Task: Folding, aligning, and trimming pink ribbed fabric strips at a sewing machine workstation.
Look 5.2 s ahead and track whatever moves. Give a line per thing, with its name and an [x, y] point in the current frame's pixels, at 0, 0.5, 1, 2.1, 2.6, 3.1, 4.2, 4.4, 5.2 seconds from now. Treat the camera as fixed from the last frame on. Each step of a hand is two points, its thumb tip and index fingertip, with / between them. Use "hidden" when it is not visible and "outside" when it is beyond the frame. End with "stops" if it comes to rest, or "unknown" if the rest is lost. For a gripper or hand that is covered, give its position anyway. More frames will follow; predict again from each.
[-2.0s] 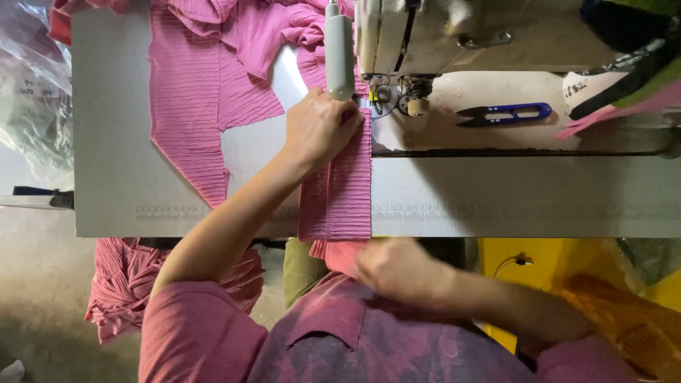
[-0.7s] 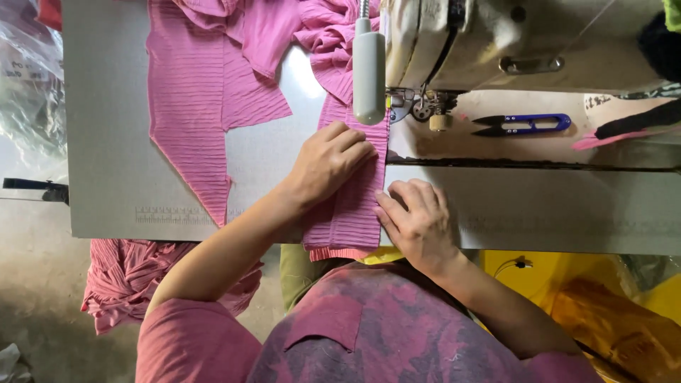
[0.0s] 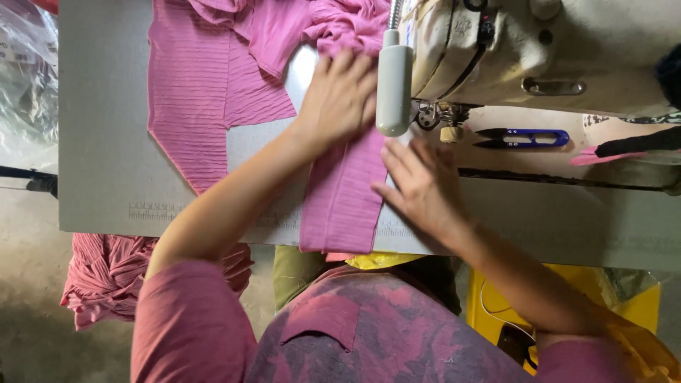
pink ribbed fabric strip, wide: [321, 191] [324, 176] [344, 158] [345, 157] [338, 155] [341, 149] [333, 166] [334, 183] [342, 178]
pink ribbed fabric strip, narrow: [356, 186] [359, 168] [375, 177] [376, 182] [372, 180] [373, 171] [367, 156] [370, 169] [376, 179]
left hand: [379, 93]/[385, 59] [319, 91]/[315, 87] [351, 175]/[344, 176] [356, 178]/[349, 179] [350, 176]/[344, 178] [354, 174]/[348, 174] [370, 51]/[379, 15] [343, 60]/[351, 48] [374, 278]/[380, 274]
right hand: [371, 187]/[382, 151] [388, 199]/[396, 190] [564, 221]/[575, 214] unknown

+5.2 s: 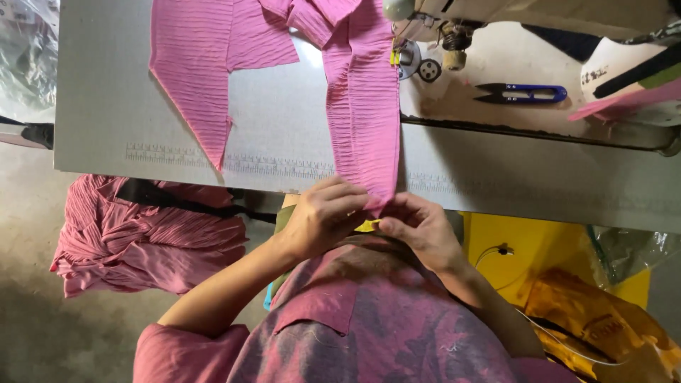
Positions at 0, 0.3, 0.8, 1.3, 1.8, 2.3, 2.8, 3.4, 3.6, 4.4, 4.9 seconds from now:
pink ribbed fabric strip, wide: [340, 117] [341, 120] [340, 120] [337, 117] [337, 121] [341, 76] [358, 101] [344, 73] [347, 49] [348, 43] outside
pink ribbed fabric strip, narrow: [375, 117] [376, 120] [374, 125] [367, 122] [371, 127] [377, 95] [376, 94] [379, 87] [383, 94] [380, 85] [385, 58]
left hand: [370, 212]/[375, 206] [372, 214]/[373, 213] [374, 223]/[381, 223] [362, 236]/[353, 236] [365, 225]/[356, 227] [376, 120]/[368, 117] [377, 57]/[381, 29] [381, 142]/[379, 138] [375, 116]/[383, 81] [379, 96]/[388, 82] [389, 48]/[393, 11]
right hand: [373, 223]/[369, 204] [369, 236]/[375, 207] [380, 231]/[383, 228] [389, 174]/[391, 176] [380, 153]/[387, 155] [375, 156]/[383, 134] [391, 94]/[397, 78] [385, 152]/[382, 150] [388, 147]/[381, 142] [381, 122]/[375, 121] [382, 102]/[387, 81]

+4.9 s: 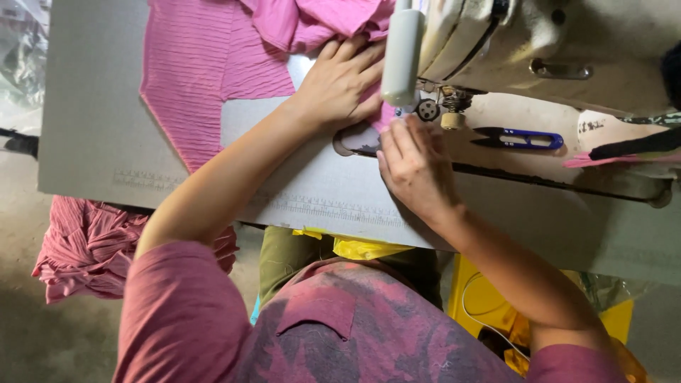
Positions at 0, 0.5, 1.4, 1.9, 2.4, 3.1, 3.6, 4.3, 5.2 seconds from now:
pink ribbed fabric strip, wide: [367, 27] [344, 31] stops
pink ribbed fabric strip, narrow: [383, 106] [368, 24] stops
pink ribbed fabric strip, pointed end: [184, 74] [184, 74] [309, 168] [326, 173] [372, 215] [356, 183] [355, 184] [364, 185] [391, 227]
pink ribbed fabric strip, slanted end: [255, 69] [255, 69] [202, 88] [173, 98] [172, 80] stops
left hand: [387, 95]/[394, 58] [317, 110]/[308, 107] [249, 101]/[221, 59] [166, 182]/[157, 186] [381, 161]/[391, 141] [370, 95]/[360, 91] [373, 86]/[367, 78] [367, 95]/[366, 60] [426, 263]/[437, 257]
right hand: [378, 150]/[383, 130] [375, 156]/[392, 123] [374, 270]/[374, 277] [346, 219]/[335, 201] [376, 190]/[382, 165] [364, 163]/[369, 140] [368, 160]/[374, 137] [424, 172]/[423, 163] outside

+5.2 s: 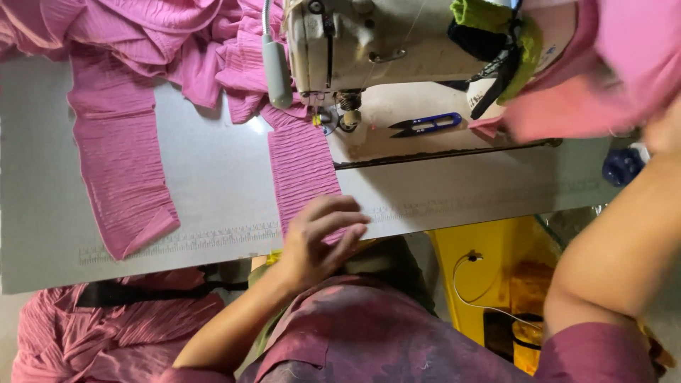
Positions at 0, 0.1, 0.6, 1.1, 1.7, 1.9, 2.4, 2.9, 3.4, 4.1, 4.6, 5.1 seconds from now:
pink ribbed fabric strip, pointed end: [305, 176] [305, 176] [305, 176] [305, 176] [305, 176] [305, 176] [288, 205] [281, 181] [283, 135] [290, 139] [277, 112] [254, 161]
pink ribbed fabric strip, narrow: [606, 74] [567, 62] [317, 226] [316, 227] [326, 214] [329, 209] [325, 206] [321, 203] [315, 179] [317, 175] [311, 181] [307, 195]
left hand: [362, 226]/[371, 220] [374, 237]/[402, 217] [305, 188]/[314, 173] [285, 156]/[286, 151] [308, 150]/[309, 142] [306, 136]/[308, 133] [310, 127]/[295, 107] [311, 114]/[293, 89] [308, 191]/[294, 192] [306, 189]/[296, 197] [326, 188]/[325, 155] [310, 124]/[302, 113]
right hand: [564, 88]/[565, 78] [469, 153]/[466, 140] [347, 259]/[352, 202] [331, 275]/[332, 281] [335, 284]/[346, 297] [339, 285]/[356, 298] [317, 181]/[316, 149] [311, 173]/[314, 143] [328, 215]/[335, 218] [332, 220]/[334, 214] [323, 229]/[324, 211] [316, 187]/[319, 169]

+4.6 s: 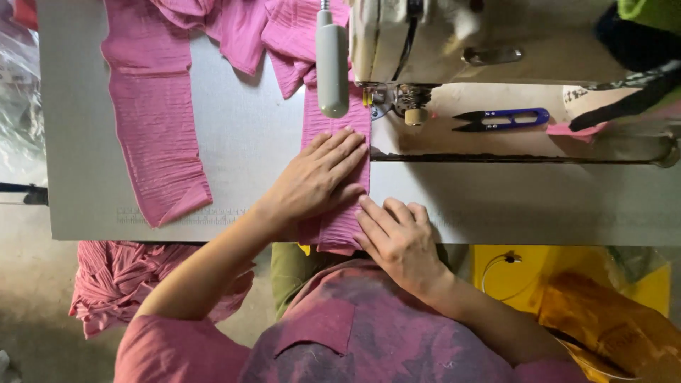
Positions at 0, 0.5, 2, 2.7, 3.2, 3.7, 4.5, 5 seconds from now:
pink ribbed fabric strip, pointed end: [317, 144] [296, 195] [309, 302] outside outside [292, 230] [294, 220] [295, 150]
pink ribbed fabric strip, narrow: [349, 176] [342, 189] [352, 229] [354, 270] [347, 266] [343, 193] [343, 187] [347, 156]
left hand: [365, 185]/[369, 146] [357, 107]/[349, 89] [316, 331]/[322, 322] [354, 382]/[359, 379] outside [339, 305]/[333, 305] [339, 288]/[332, 289] [348, 175]/[340, 166]
right hand: [355, 233]/[358, 212] [354, 181]/[360, 161] [359, 322]/[373, 323] [368, 368]/[374, 356] [370, 348]/[376, 338] [360, 217]/[375, 222] [357, 215]/[367, 222] [361, 214]/[357, 201]

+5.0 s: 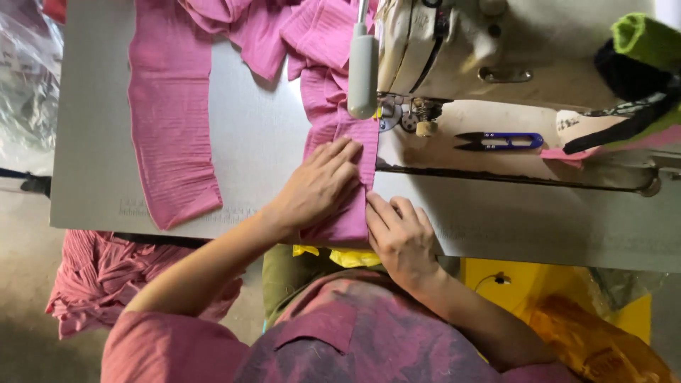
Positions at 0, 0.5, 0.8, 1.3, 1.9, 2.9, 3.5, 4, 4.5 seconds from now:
pink ribbed fabric strip, pointed end: [321, 144] [323, 153] [323, 114] [324, 123] [330, 72] [328, 65] [355, 69] [315, 83] [269, 57]
pink ribbed fabric strip, narrow: [359, 160] [355, 149] [357, 138] [358, 141] [364, 140] [370, 130] [362, 75] [333, 82] [295, 49]
left hand: [358, 179]/[350, 170] [364, 108]/[364, 83] [347, 180]/[356, 178] [355, 193]/[363, 190] [374, 132]/[365, 119] [368, 128]/[366, 110] [356, 70]/[352, 41] outside/[271, 13] outside
right hand: [368, 216]/[366, 204] [374, 151]/[375, 148] [377, 151]/[385, 154] [365, 200]/[369, 188] [366, 147]/[373, 136] [371, 160]/[371, 153] [367, 164]/[375, 130] [369, 169]/[380, 141] [372, 167]/[382, 142]

